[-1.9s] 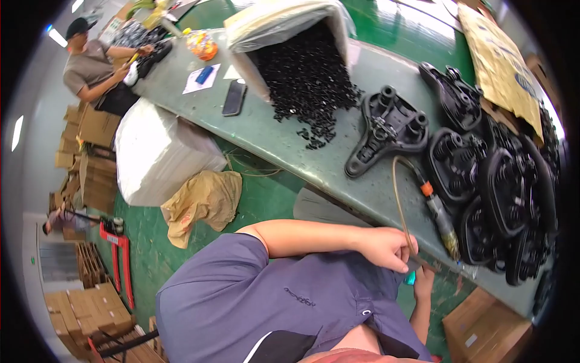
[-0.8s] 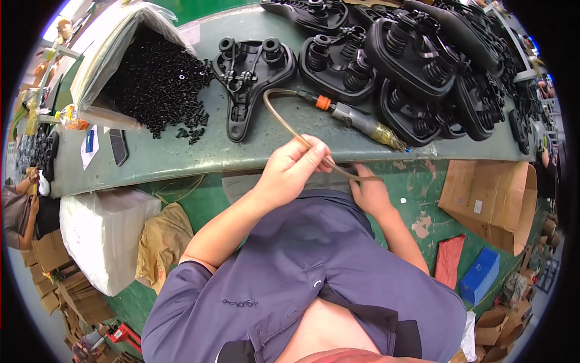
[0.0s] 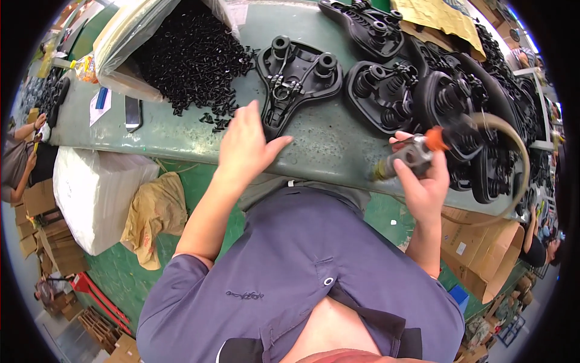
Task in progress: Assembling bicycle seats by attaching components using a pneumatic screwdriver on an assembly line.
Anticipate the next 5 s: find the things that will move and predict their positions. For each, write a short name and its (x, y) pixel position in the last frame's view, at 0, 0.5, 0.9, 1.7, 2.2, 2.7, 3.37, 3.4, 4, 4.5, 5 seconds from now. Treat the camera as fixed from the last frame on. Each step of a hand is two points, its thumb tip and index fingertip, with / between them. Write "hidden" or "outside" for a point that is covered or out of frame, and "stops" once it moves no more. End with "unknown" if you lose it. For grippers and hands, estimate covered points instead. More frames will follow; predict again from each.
pneumatic screwdriver with orange collar and air hose: (413, 154) (397, 176) (434, 168) (413, 149) (439, 162) (423, 154) (316, 118) (310, 121) (296, 127) (287, 126) (374, 122)
black bicycle seat with springs: (292, 83) (304, 106) (304, 106) (304, 106) (304, 106) (311, 127) (316, 129) (315, 129) (314, 130) (310, 134) (314, 132)
small black screw: hidden hidden hidden (295, 164) (328, 114) (311, 126) hidden hidden hidden hidden hidden
left hand: (279, 135)/(253, 102) (266, 141)/(258, 128) (240, 108)/(242, 105) (298, 169)/(304, 155) (288, 133)/(287, 99) (288, 134)/(274, 111) (290, 138)/(274, 113) (291, 139)/(276, 113) (294, 137)/(277, 118) (292, 139)/(276, 118) (228, 133)/(219, 126)
right hand: (398, 161)/(411, 135) (362, 163)/(366, 142) (407, 166)/(413, 129) (380, 166)/(406, 113) (404, 177)/(446, 127) (408, 181)/(440, 103) (292, 127)/(290, 80) (285, 127)/(284, 82) (279, 138)/(277, 95) (248, 140)/(248, 116) (371, 136)/(368, 69)

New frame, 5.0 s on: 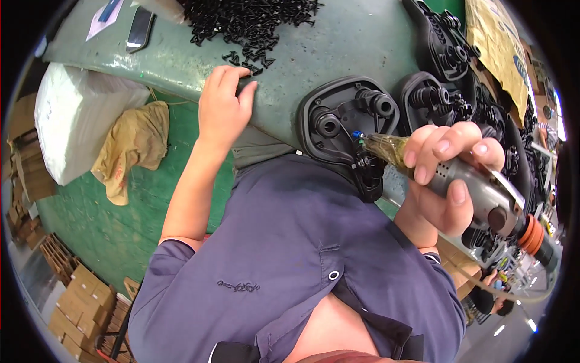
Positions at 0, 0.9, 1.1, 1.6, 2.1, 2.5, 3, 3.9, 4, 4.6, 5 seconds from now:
pneumatic screwdriver with orange collar and air hose: (462, 184) (491, 241) (488, 245) (499, 224) (472, 167) (456, 157) (459, 174) (410, 210) (408, 213) (416, 213) (448, 206)
black bicycle seat with springs: (349, 127) (349, 127) (349, 127) (354, 134) (349, 142) (347, 146) (353, 148) outside outside hidden hidden
black bicycle seat with springs: (442, 44) (442, 44) (442, 44) (442, 44) (442, 44) (442, 44) (442, 44) (442, 44) (442, 44) (404, 38) (363, 116)
small black screw: hidden (374, 158) (371, 158) (476, 162) hidden hidden hidden hidden hidden hidden hidden
left hand: (252, 85)/(245, 73) (368, 156)/(378, 151) (368, 159)/(376, 155) (355, 116)/(384, 88) (362, 121)/(377, 101) (362, 127)/(374, 108) (359, 124)/(375, 104) outside outside (334, 57)/(318, 29) (320, 194)/(312, 157)
right hand: (457, 200)/(494, 147) (472, 254)/(502, 237) (468, 255)/(498, 241) (477, 213)/(515, 200) (439, 133)/(464, 116) (413, 127)/(433, 114) (420, 139)/(444, 118) (397, 187)/(415, 183) (396, 190)/(416, 188) (394, 189)/(416, 183) (427, 193)/(443, 175)

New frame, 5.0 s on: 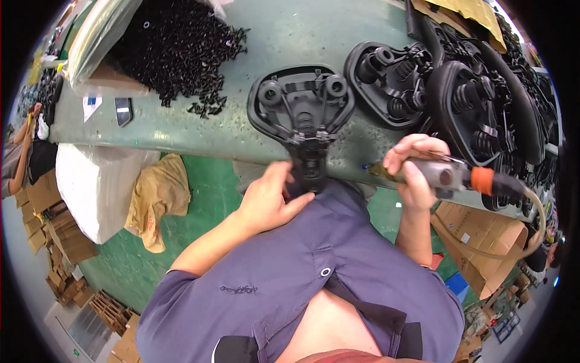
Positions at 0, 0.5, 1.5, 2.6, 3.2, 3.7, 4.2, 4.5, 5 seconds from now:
pneumatic screwdriver with orange collar and air hose: (437, 174) (439, 211) (417, 231) (375, 173) (268, 157) (254, 147) (279, 215) (404, 198) (464, 224)
black bicycle seat with springs: (303, 116) (291, 124) (291, 124) (307, 127) (305, 134) (309, 138) (310, 143) (311, 127) (311, 127)
small black screw: hidden hidden (293, 171) (251, 131) hidden hidden hidden hidden hidden
left hand: (307, 201)/(291, 168) (224, 104)/(221, 101) (291, 177)/(298, 152) (288, 124)/(272, 94) (295, 127)/(278, 104) (299, 128)/(279, 108) (300, 151)/(274, 130) (221, 111)/(216, 103) (317, 158)/(333, 147)
right hand: (407, 167)/(418, 141) (421, 222)/(445, 188) (396, 255)/(429, 224) (391, 188)/(393, 119) (259, 151)/(256, 97) (237, 131)/(240, 102) (285, 203)/(246, 148) (393, 210)/(398, 145) (446, 283)/(500, 249)

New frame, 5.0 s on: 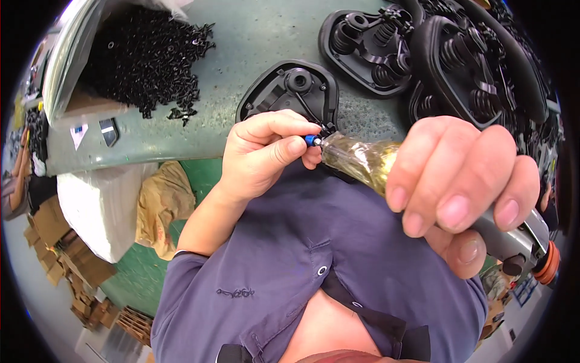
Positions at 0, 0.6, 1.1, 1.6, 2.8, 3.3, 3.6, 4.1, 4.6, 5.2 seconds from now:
pneumatic screwdriver with orange collar and air hose: (471, 211) (490, 190) (459, 130) (371, 75) (405, 155) (386, 163) (401, 166) (393, 171) (416, 158) (447, 220)
black bicycle seat with springs: (290, 95) (301, 116) (307, 127) (296, 133) outside hidden hidden hidden hidden hidden
black bicycle seat with springs: (512, 64) (512, 64) (512, 64) (512, 64) (512, 64) (510, 68) (512, 70) hidden (269, 76) (299, 112)
small black screw: (302, 140) (382, 114) (329, 84) hidden hidden hidden hidden hidden hidden hidden
left hand: (298, 144)/(313, 129) (283, 93)/(290, 54) (300, 101)/(303, 79) (307, 103)/(298, 83) unknown
right hand: (453, 280)/(518, 246) (461, 218)/(532, 179) (400, 122)/(427, 59) (307, 78)/(305, 51) (373, 144)/(387, 127) (359, 162)/(376, 132) (376, 148)/(391, 136) (364, 155)/(388, 141) (382, 152)/(391, 138) (440, 239)/(477, 199)

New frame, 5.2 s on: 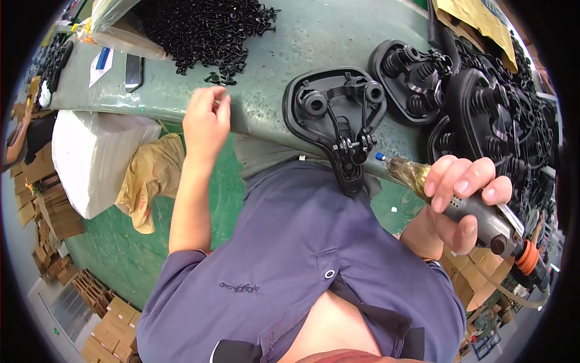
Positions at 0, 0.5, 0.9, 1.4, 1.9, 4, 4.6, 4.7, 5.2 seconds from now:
pneumatic screwdriver with orange collar and air hose: (471, 213) (469, 164) (457, 195) (463, 197) (478, 187) (325, 131) (403, 127) (432, 131) (474, 179)
small black screw: hidden (274, 89) (319, 149) (324, 156) (385, 110) hidden hidden hidden hidden
left hand: (226, 98)/(222, 92) (265, 91)/(261, 89) (310, 150)/(326, 140) (322, 149)/(340, 157) (323, 112)/(311, 83) (316, 116)/(309, 87) (287, 115)/(273, 95) (235, 93)/(224, 88) (304, 113)/(310, 105)
right hand: (463, 231)/(495, 196) (465, 197)/(497, 154) (440, 234)/(487, 193) (438, 232)/(477, 199) (468, 214)/(507, 181) (311, 125)/(315, 89) (408, 128)/(429, 42) (437, 139)/(461, 64) (476, 219)/(516, 177)

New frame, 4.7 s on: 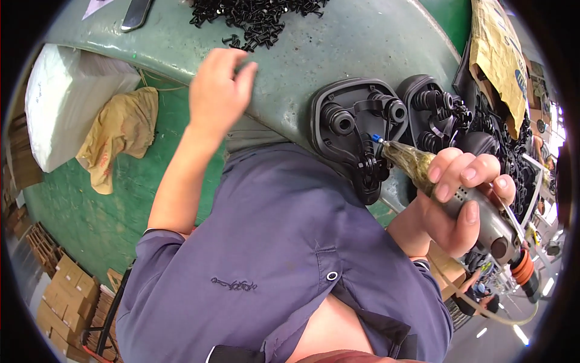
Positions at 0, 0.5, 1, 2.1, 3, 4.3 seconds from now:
pneumatic screwdriver with orange collar and air hose: (471, 209) (479, 246) (488, 253) (499, 241) (471, 166) (416, 202)
black bicycle seat with springs: (360, 130) (360, 130) (360, 130) (366, 134) (349, 142) outside
small black screw: hidden (357, 130) (387, 163) (485, 180) hidden hidden
left hand: (255, 70)/(244, 60) (349, 130)/(358, 124) (383, 168)/(395, 164) (371, 107)/(407, 86) (371, 123)/(379, 102) (476, 28)/(471, 14)
right hand: (470, 214)/(513, 180) (470, 272)/(506, 256) (474, 272)/(506, 257) (485, 255)/(522, 243) (441, 129)/(467, 122) (403, 182)/(421, 177)

